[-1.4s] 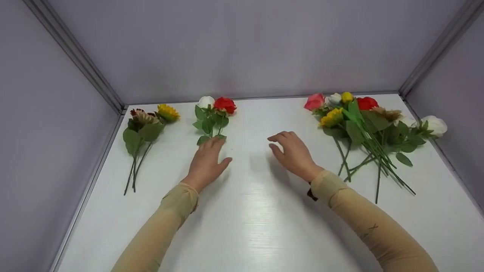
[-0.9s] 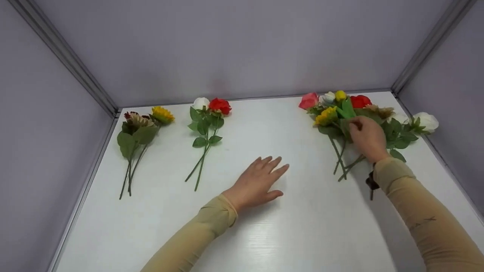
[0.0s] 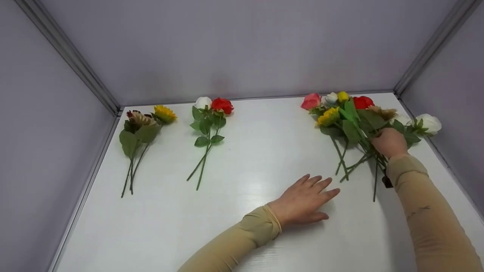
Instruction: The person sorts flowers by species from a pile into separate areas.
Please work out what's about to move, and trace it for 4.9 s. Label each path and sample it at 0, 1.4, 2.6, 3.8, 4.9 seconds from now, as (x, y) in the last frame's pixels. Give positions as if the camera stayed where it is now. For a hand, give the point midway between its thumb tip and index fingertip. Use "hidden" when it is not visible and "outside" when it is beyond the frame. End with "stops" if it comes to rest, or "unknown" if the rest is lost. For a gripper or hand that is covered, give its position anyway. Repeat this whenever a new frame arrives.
peach tulip with one leaf: (365, 133) (270, 129) (255, 134) (269, 138) (267, 136)
left hand: (333, 202) (270, 140) (258, 146) (270, 146) (315, 164)
right hand: (374, 142) (282, 155) (261, 181) (293, 170) (365, 136)

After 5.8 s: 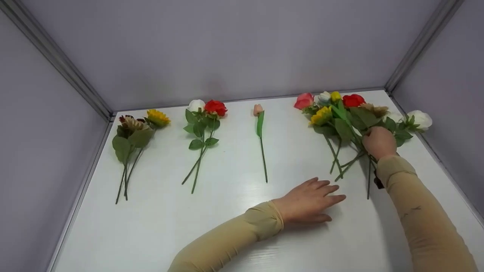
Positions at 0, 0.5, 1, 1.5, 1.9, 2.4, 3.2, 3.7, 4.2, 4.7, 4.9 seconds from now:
cream tulip: (355, 131) (357, 128) (362, 124) (364, 112) (309, 118) (255, 137) (256, 137) (262, 135) (256, 136) stops
right hand: (367, 140) (371, 138) (381, 133) (373, 128) (314, 139) (266, 165) (261, 183) (263, 181) (278, 168) (293, 168) (299, 165)

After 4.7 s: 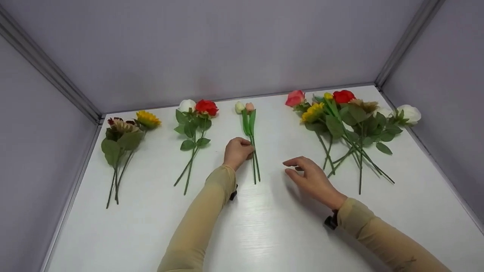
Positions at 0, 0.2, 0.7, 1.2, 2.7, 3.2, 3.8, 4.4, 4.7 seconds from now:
yellow tulip: (345, 129) (345, 129) (345, 129) (344, 130) (335, 110) (283, 119) (258, 131) (257, 134) (264, 130)
left hand: (253, 145) (253, 143) (289, 153) (334, 200) (305, 173) (276, 161) (264, 172) (264, 174) (258, 173)
right hand: (285, 166) (291, 163) (342, 130) (349, 133) (336, 115) (283, 130) (260, 144) (259, 148) (264, 139)

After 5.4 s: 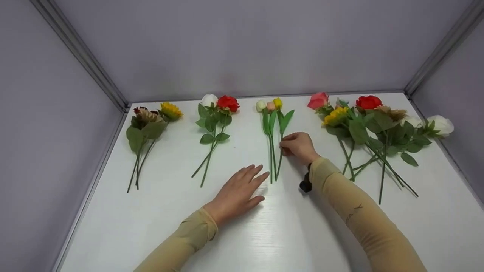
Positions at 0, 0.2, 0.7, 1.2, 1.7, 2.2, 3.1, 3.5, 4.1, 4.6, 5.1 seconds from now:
white and blue tulip: (368, 137) (368, 137) (368, 137) (368, 137) (368, 137) (368, 137) (352, 109) (302, 111) (275, 114) (281, 134) (280, 139)
left hand: (266, 183) (268, 183) (275, 184) (306, 185) (338, 200) (336, 203) (325, 185) (298, 165) (280, 166) (282, 188) (281, 184)
right hand: (281, 141) (281, 143) (289, 138) (343, 120) (375, 141) (373, 143) (354, 127) (302, 134) (276, 139) (281, 140) (279, 147)

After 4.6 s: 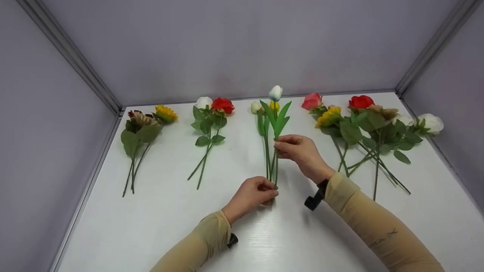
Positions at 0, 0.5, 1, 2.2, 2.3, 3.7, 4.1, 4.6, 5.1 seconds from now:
peach tulip with two leaves: hidden hidden hidden hidden hidden (364, 136) (371, 132) (315, 126) (266, 133)
right hand: (276, 141) (274, 147) (278, 142) (289, 133) (298, 130) (368, 139) (373, 131) (314, 129) (268, 138)

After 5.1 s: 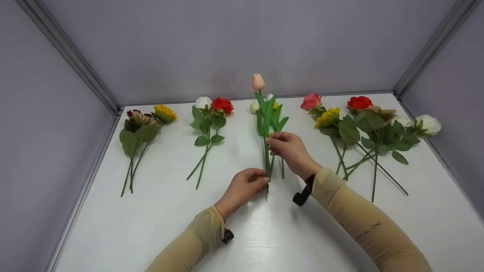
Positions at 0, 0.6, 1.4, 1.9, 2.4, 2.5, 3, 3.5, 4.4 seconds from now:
left hand: (269, 175) (264, 177) (263, 178) (261, 173) (263, 154) (265, 154) unknown
right hand: (267, 138) (263, 146) (263, 149) (273, 140) (272, 141) (272, 141) (283, 134) (350, 123) (360, 146)

